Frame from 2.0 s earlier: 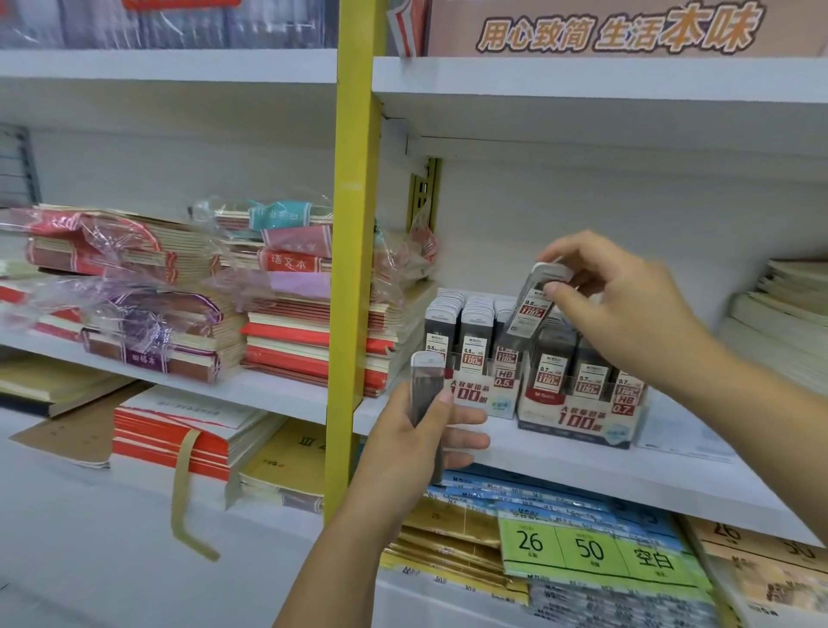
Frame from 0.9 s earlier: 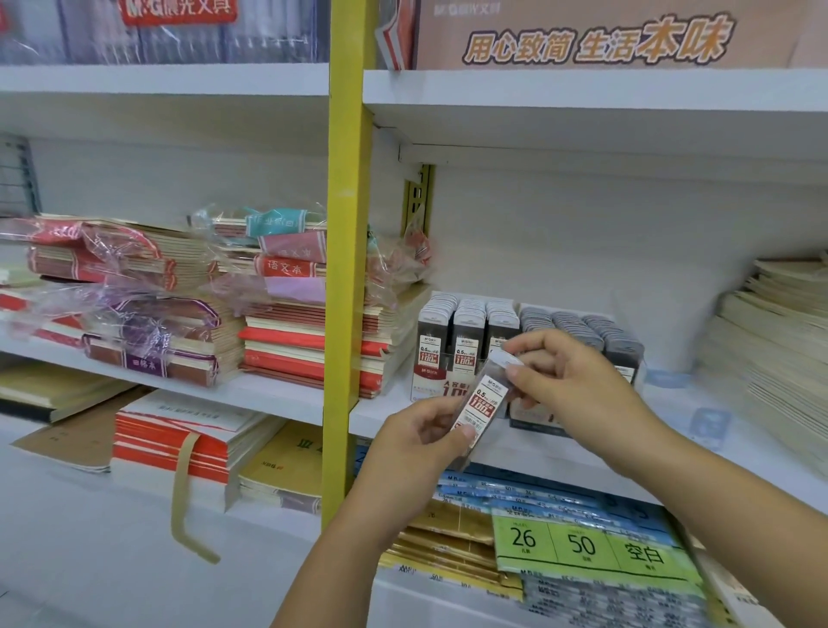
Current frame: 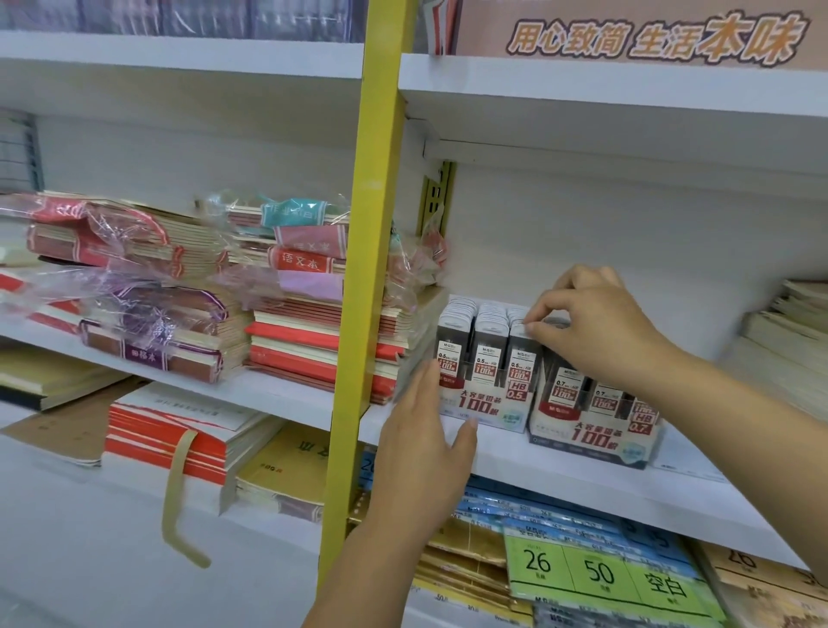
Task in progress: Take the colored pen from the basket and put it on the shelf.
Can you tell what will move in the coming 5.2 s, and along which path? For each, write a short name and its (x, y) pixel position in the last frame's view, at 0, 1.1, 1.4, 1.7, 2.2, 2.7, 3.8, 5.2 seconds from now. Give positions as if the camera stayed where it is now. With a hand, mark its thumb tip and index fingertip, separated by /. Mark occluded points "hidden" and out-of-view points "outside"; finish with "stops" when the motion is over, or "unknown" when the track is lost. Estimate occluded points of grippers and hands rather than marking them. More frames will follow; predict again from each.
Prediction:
bunch of mostly purple pens: hidden outside outside outside outside outside (651, 364) (604, 320)
gray pen: hidden hidden hidden hidden hidden hidden (730, 432) (649, 350)
beige pen: hidden hidden hidden hidden hidden hidden (673, 349) (618, 316)
left hand: (475, 410)/(447, 343) outside outside outside outside outside (692, 390)/(675, 391) (630, 348)/(615, 361)
right hand: (522, 321)/(522, 325) outside outside outside outside outside (765, 447)/(741, 428) (645, 330)/(653, 321)

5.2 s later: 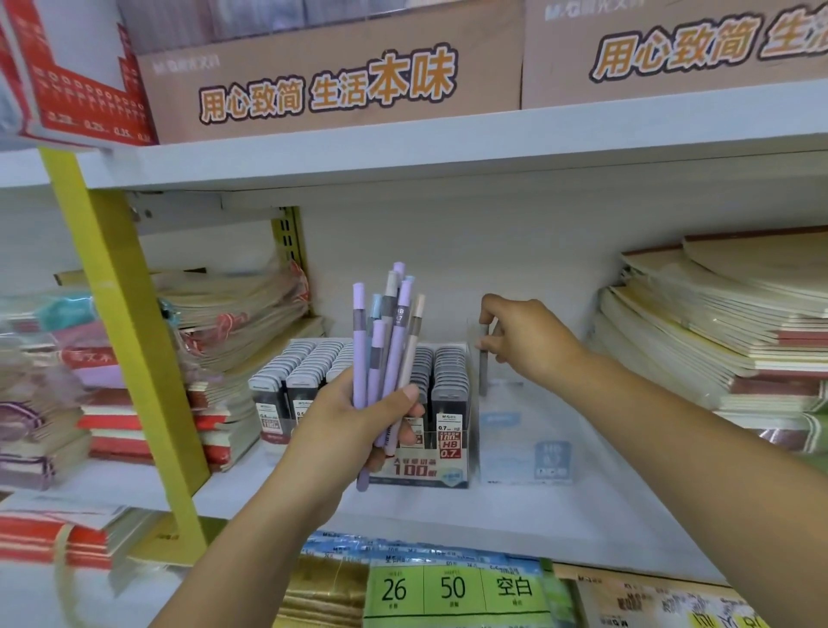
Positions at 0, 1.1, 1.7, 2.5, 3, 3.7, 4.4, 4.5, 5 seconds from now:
bunch of mostly purple pens: (384, 363) (374, 371) (377, 370) (401, 388) (387, 382) (406, 388) (393, 389) stops
beige pen: (410, 350) (507, 329) (490, 355) stops
light blue pen: hidden hidden hidden (509, 313) (502, 352) (501, 355) stops
purple pen: hidden hidden hidden hidden (413, 354) (440, 360) (522, 340) (516, 347) (518, 358)
purple pen: hidden hidden hidden hidden (408, 338) (431, 342) (417, 344) (418, 341) (429, 348)
left hand: (409, 386)/(409, 396) (403, 395)/(401, 394) (405, 401)/(401, 408) (429, 406)/(433, 402) (408, 395)/(416, 394) (437, 405)/(442, 398) (420, 404)/(425, 412) (419, 401)/(423, 413) (424, 405)/(434, 407)
right hand: (478, 339)/(485, 328) (510, 311)/(507, 286) (487, 336)/(483, 316) (520, 283)/(536, 259) (500, 331)/(500, 313) (453, 340)/(445, 317) (521, 320)/(520, 296) (515, 329)/(514, 308) (524, 337)/(526, 318)

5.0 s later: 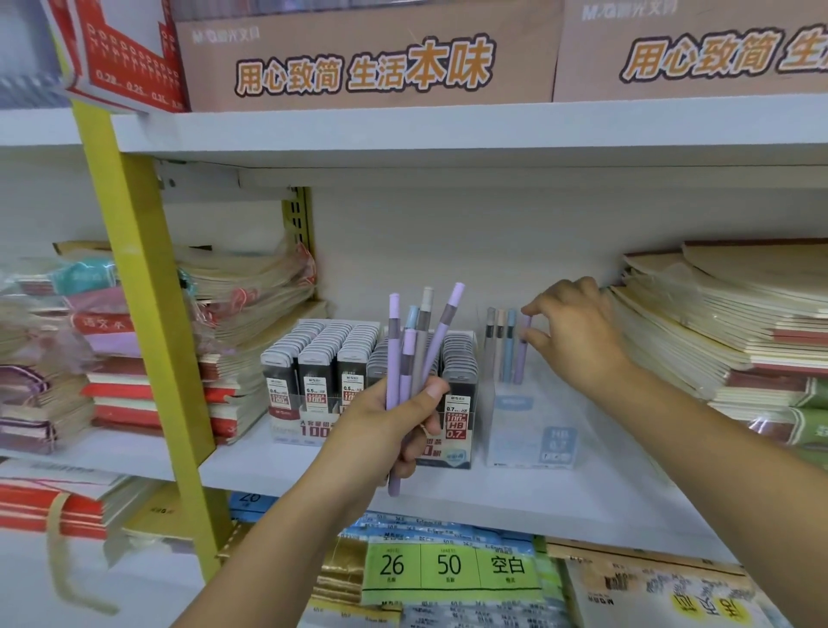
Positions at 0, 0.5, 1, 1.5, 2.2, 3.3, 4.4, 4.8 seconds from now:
bunch of mostly purple pens: (409, 372) (437, 380) (407, 370) (404, 373) (424, 374) (408, 380) (444, 385) (423, 377)
purple pen: (442, 331) (476, 339) (532, 336) (524, 346) (527, 354) stops
gray pen: (423, 334) (452, 344) (425, 333) (423, 338) (449, 336) (514, 321) hidden hidden
purple pen: hidden hidden (400, 346) (399, 350) (421, 349) (419, 353) (462, 361) (550, 323)
light blue pen: hidden hidden hidden hidden hidden (403, 359) (437, 366) (418, 364)
left hand: (437, 385)/(444, 389) (469, 400)/(474, 401) (431, 376)/(438, 383) (428, 379)/(433, 385) (455, 383)/(462, 386) (426, 387)/(442, 385) (478, 400)/(485, 394) (441, 383)/(464, 399)
right hand: (529, 328)/(531, 310) (473, 324)/(475, 301) (531, 311)/(532, 304) (522, 323)/(523, 305) (494, 310)/(489, 296) (517, 307)/(522, 288) (467, 346)/(463, 322) (573, 264)/(581, 257)

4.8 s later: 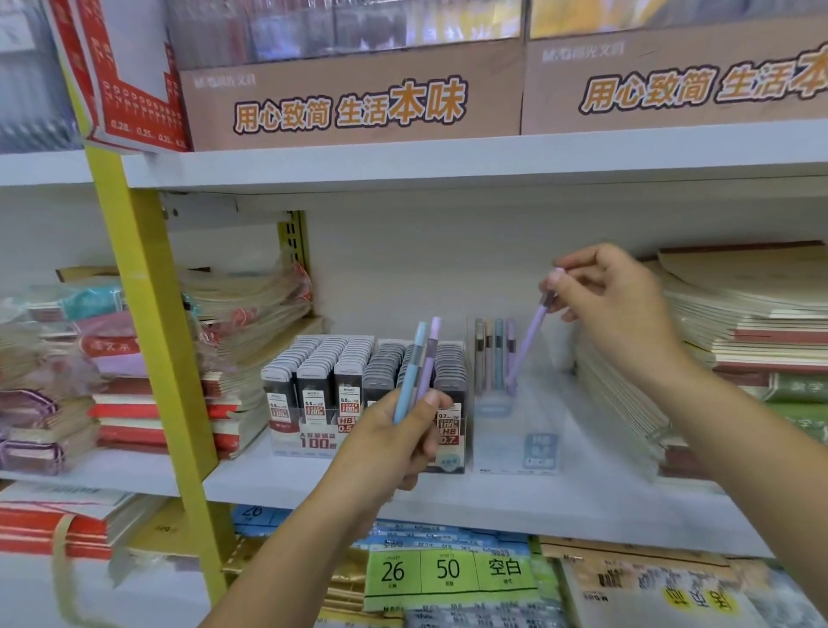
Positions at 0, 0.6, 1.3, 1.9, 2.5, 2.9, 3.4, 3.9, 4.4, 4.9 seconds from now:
purple pen: (530, 331) (511, 361) (507, 373) (507, 373) hidden hidden hidden hidden hidden hidden
purple pen: (428, 361) (428, 365) (469, 350) (518, 365) (515, 369) stops
pale pink pen: hidden hidden hidden hidden (426, 394) (500, 349) (492, 354) stops
light blue pen: (410, 374) (409, 377) (426, 374) (412, 384) (415, 386) (433, 382) (409, 379) (407, 382) (464, 378) (502, 346)
left hand: (432, 391)/(454, 405) (423, 392)/(450, 405) (447, 387)/(469, 395) (426, 399)/(447, 403) (436, 403)/(464, 406) (452, 400)/(473, 410) (421, 403)/(438, 422) (417, 406)/(435, 426) (474, 405)/(488, 427) (488, 412)/(469, 341)
right hand: (550, 275)/(556, 269) (505, 325)/(514, 323) (476, 326)/(475, 303) (516, 347)/(516, 333) (494, 344)/(490, 330) (524, 308)/(533, 291) (492, 332)/(495, 324) (483, 327)/(499, 321) (462, 352)/(454, 328) (499, 326)/(497, 313)

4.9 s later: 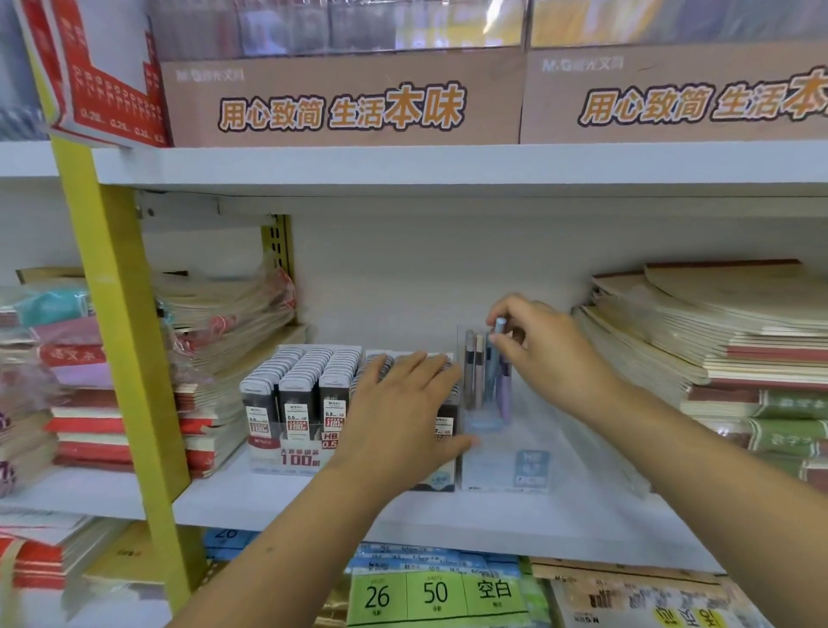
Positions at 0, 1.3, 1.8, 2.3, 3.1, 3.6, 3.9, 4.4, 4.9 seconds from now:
bunch of blue, pink and gray pens: hidden outside outside outside outside outside outside (395, 566) (382, 543)
lavender-gray pen: hidden hidden hidden hidden hidden hidden hidden (487, 604) outside
lavender-gray pen: hidden hidden hidden hidden hidden hidden hidden (453, 544) (423, 520)
left hand: (479, 428)/(460, 353) outside outside outside outside outside outside (450, 600)/(421, 577) (422, 588)/(395, 560)
right hand: (491, 338)/(489, 325) outside outside outside outside (472, 625)/(451, 609) (490, 597)/(460, 618) (451, 601)/outside outside/(448, 615)

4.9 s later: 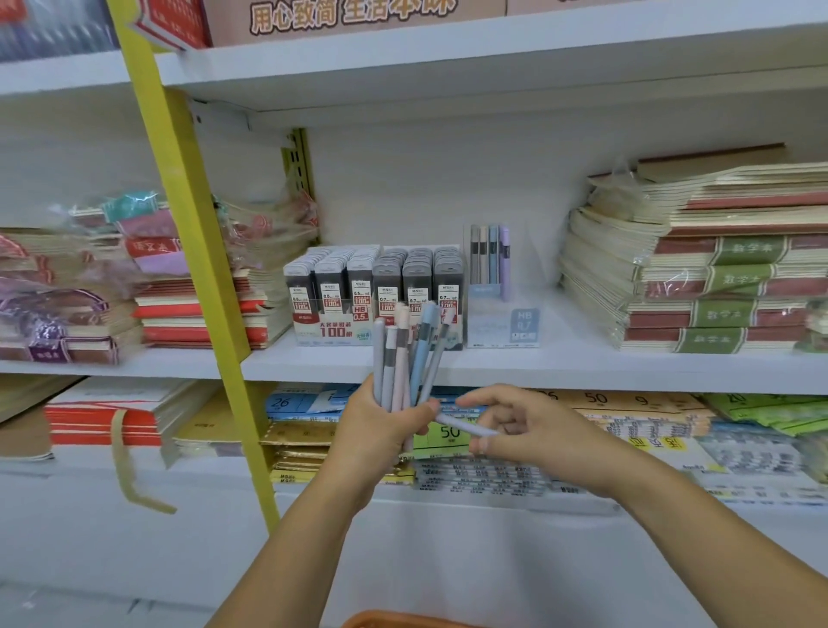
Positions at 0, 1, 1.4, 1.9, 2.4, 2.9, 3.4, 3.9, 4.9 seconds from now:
bunch of blue, pink and gray pens: (405, 369) (446, 342) (424, 279) (412, 275) (425, 284) (426, 287) (436, 292) (414, 286) (419, 295)
lavender-gray pen: (466, 426) (539, 357) (508, 233) (529, 203) (518, 255) (515, 259) hidden hidden hidden
lavender-gray pen: (436, 355) (475, 329) (449, 260) (437, 256) (452, 264) (454, 269) (464, 274) (524, 229) (513, 255)
left hand: (437, 399)/(416, 385) (483, 367)/(463, 363) (458, 297)/(441, 293) (445, 294)/(432, 292) (457, 303)/(445, 297) (458, 305)/(446, 305) (463, 317)/(456, 311) (445, 304)/(445, 303) (447, 315)/(447, 312)
right hand: (473, 445)/(457, 412) (574, 329)/(554, 331) (512, 212)/(505, 200) (531, 175)/(542, 153) (514, 235)/(518, 219) (521, 234)/(519, 225) (463, 257)/(466, 226) (522, 216)/(515, 188) (512, 236)/(517, 222)

